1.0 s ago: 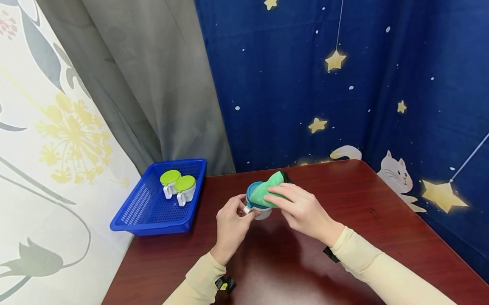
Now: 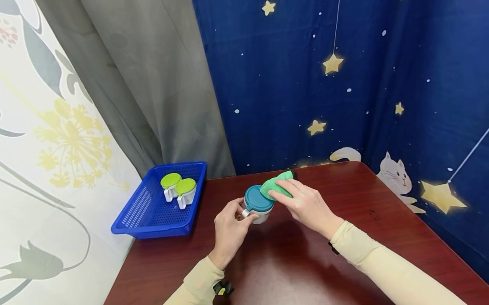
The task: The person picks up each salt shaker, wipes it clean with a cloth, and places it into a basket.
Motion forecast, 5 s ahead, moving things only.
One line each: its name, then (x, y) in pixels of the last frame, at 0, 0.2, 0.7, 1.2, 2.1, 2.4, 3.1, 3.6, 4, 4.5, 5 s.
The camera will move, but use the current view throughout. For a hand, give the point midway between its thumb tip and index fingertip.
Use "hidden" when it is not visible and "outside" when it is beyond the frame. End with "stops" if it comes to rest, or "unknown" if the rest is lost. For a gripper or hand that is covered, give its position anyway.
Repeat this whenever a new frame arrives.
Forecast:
salt shaker with teal lid: (258, 203) (258, 203) (254, 203) (259, 206) (256, 214) (256, 213) (260, 210) (257, 219) (259, 213) (259, 210) (257, 219)
green cleaning cloth: (277, 186) (275, 185) (265, 197) (273, 187) (265, 197) (266, 196) (274, 186) (259, 198) (265, 191) (270, 186) (256, 200)
right hand: (272, 198) (270, 199) (259, 212) (268, 199) (257, 213) (259, 208) (266, 198) (252, 214) (257, 205) (262, 197) (252, 211)

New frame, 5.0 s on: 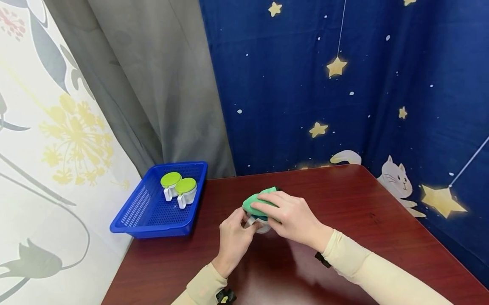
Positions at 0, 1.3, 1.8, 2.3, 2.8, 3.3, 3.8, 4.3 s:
salt shaker with teal lid: (260, 220) (254, 206) (252, 204) (252, 193) (228, 190) (196, 186) (172, 191) (160, 196)
green cleaning cloth: (260, 201) (270, 195) (270, 199) (270, 208) (287, 200) (306, 193) (318, 195) (327, 197)
left hand: (253, 224) (246, 213) (244, 213) (238, 203) (212, 198) (180, 194) (158, 195) (147, 198)
right hand: (256, 211) (264, 207) (263, 213) (263, 224) (281, 213) (302, 204) (315, 204) (324, 206)

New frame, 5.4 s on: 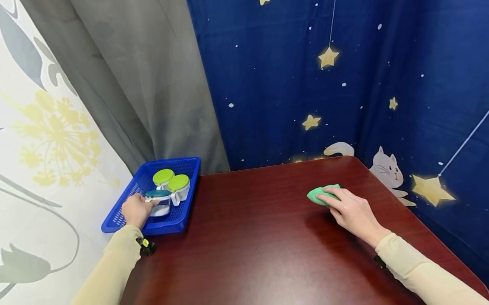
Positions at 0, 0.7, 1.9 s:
salt shaker with teal lid: (158, 202) (151, 204) (145, 204)
green cleaning cloth: (323, 195) (330, 197) (351, 201)
left hand: (146, 204) (137, 213) (176, 190)
right hand: (320, 203) (327, 202) (349, 199)

